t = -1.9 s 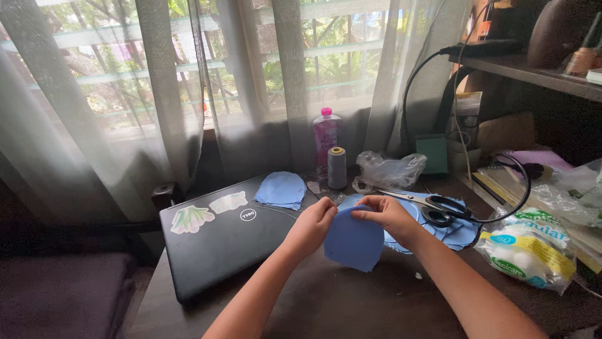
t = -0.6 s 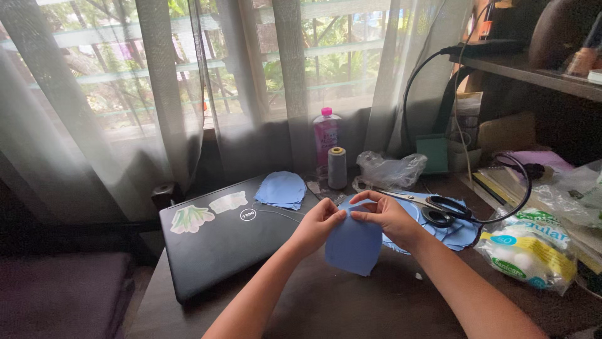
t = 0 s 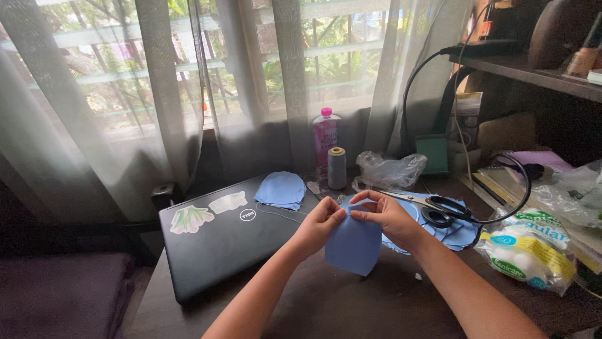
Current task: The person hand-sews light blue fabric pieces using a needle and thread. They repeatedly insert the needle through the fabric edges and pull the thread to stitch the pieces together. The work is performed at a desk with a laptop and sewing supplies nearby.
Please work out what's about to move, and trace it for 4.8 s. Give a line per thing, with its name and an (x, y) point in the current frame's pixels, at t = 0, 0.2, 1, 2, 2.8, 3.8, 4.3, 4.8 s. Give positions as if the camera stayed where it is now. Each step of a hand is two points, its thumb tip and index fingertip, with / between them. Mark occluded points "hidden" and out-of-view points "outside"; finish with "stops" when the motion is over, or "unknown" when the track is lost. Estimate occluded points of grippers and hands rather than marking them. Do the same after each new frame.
light blue fabric pieces: (354, 241) (354, 242) (353, 243) (354, 240) (358, 240) (364, 239) stops
sewing needle with thread: (344, 210) (345, 210) (344, 209) (345, 212) (316, 185) (235, 177) (203, 181) (176, 194)
left hand: (344, 211)/(341, 216) (345, 210)/(341, 215) (343, 210)/(343, 208) (346, 214)/(342, 216) (319, 183)/(323, 188) (234, 174)/(240, 175) (199, 181)/(205, 179) (173, 193)/(181, 189)
right hand: (354, 215)/(352, 205) (354, 214)/(353, 205) (352, 217)/(350, 208) (354, 213)/(350, 202) (354, 219)/(352, 216) (358, 216)/(359, 213) stops

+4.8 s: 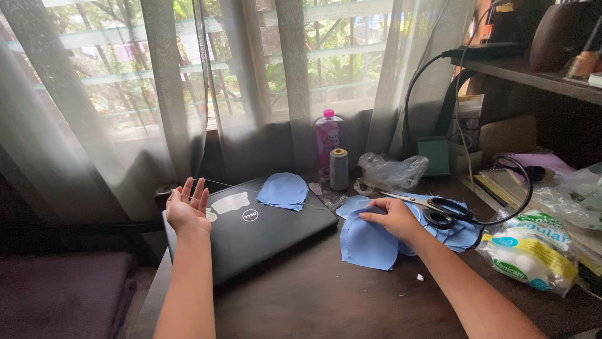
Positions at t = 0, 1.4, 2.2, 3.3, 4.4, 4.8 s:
light blue fabric pieces: (368, 239) (360, 241) (360, 241) (359, 244) (357, 247) (356, 248)
sewing needle with thread: (175, 193) (337, 212) (343, 214) (346, 213) (340, 220) (339, 220)
left hand: (172, 193)/(180, 188) (338, 217)/(335, 217) (338, 219)/(337, 222) (347, 213)/(346, 211) (343, 219)/(340, 224) (339, 221)/(341, 220)
right hand: (361, 217)/(363, 215) (354, 216)/(354, 215) (355, 217)/(354, 215) (353, 218)/(351, 216) (349, 224)/(348, 220) (349, 225)/(349, 220)

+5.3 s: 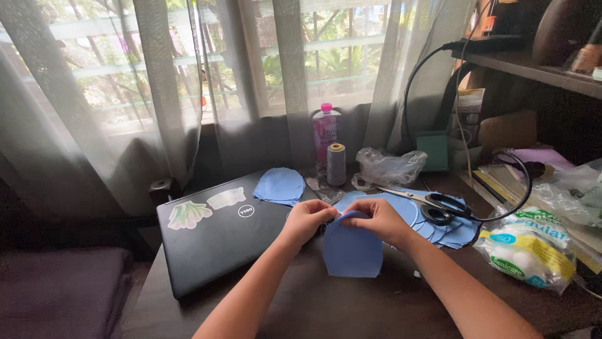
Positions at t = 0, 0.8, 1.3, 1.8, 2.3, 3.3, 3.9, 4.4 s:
light blue fabric pieces: (352, 246) (356, 248) (357, 247) (359, 245) (359, 245) (363, 242) (368, 235) (358, 237)
sewing needle with thread: (335, 215) (241, 176) (209, 179) (197, 181) (199, 180) (182, 179) (172, 182) (281, 172)
left hand: (334, 212)/(334, 214) (248, 178)/(253, 176) (217, 181)/(220, 179) (204, 184)/(207, 182) (201, 184)/(209, 188) (183, 185)/(190, 187) (165, 181)/(171, 183) (274, 176)/(284, 175)
right hand: (346, 224)/(343, 221) (348, 226)/(345, 223) (349, 224)/(346, 222) (350, 220)/(348, 219) (351, 220)/(349, 220) (356, 217)/(353, 215) (362, 211)/(361, 209) (353, 211)/(352, 208)

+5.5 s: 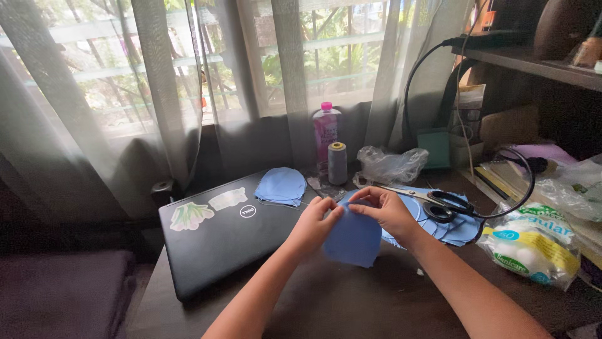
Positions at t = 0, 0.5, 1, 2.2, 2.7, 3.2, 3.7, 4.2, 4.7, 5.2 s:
light blue fabric pieces: (354, 236) (350, 237) (350, 237) (352, 238) (351, 236) (356, 230) (356, 232) (355, 236) (356, 233) (363, 227)
sewing needle with thread: (340, 206) (340, 206) (339, 205) (341, 207) (343, 205) (344, 206) (345, 208) (345, 207) (290, 177) (277, 173)
left hand: (342, 210)/(337, 215) (341, 209)/(336, 215) (340, 209)/(336, 214) (341, 208)/(339, 214) (341, 207)/(344, 215) (328, 197)/(326, 193) (345, 214)/(343, 208) (344, 210)/(342, 208) (288, 175)/(295, 175) (281, 179)/(276, 175)

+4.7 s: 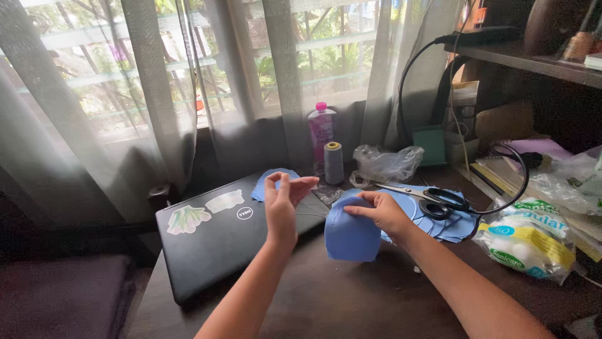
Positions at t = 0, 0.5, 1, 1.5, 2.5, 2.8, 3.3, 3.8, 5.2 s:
light blue fabric pieces: (353, 232) (359, 226) (362, 224) (365, 226) (359, 221) (358, 223) (357, 231) (357, 234) (354, 240)
sewing needle with thread: (285, 177) (273, 173) (209, 173) (171, 185) (155, 192) (170, 182) (320, 188) (336, 202) (340, 208)
left hand: (283, 175)/(291, 175) (276, 179)/(271, 175) (211, 170)/(216, 169) (173, 184)/(178, 182) (158, 190)/(160, 188) (173, 179)/(175, 178) (315, 201)/(321, 189) (335, 209)/(331, 210) (337, 214)/(334, 214)
right hand: (348, 210)/(346, 208) (356, 204)/(356, 202) (358, 202)/(358, 201) (360, 203)/(361, 201) (370, 212)/(358, 210) (358, 206)/(355, 202) (352, 207)/(350, 203) (351, 208)/(349, 206) (347, 214)/(343, 212)

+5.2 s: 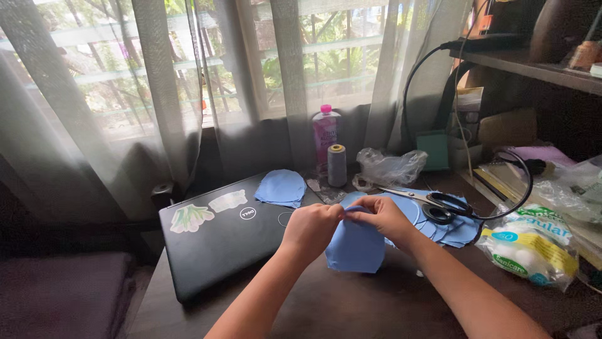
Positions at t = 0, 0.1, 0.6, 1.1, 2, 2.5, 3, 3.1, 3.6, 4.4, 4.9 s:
sewing needle with thread: (343, 211) (344, 210) (342, 208) (342, 211) (239, 174) (207, 178) (197, 179) (196, 178) (202, 175) (329, 207) (335, 208)
left hand: (341, 217)/(337, 216) (342, 212)/(336, 213) (342, 210)/(335, 205) (341, 213)/(340, 213) (245, 176)/(243, 181) (214, 179)/(219, 185) (203, 179)/(207, 180) (200, 179)/(205, 181) (204, 177)/(210, 180) (323, 204)/(327, 203) (331, 209)/(338, 209)

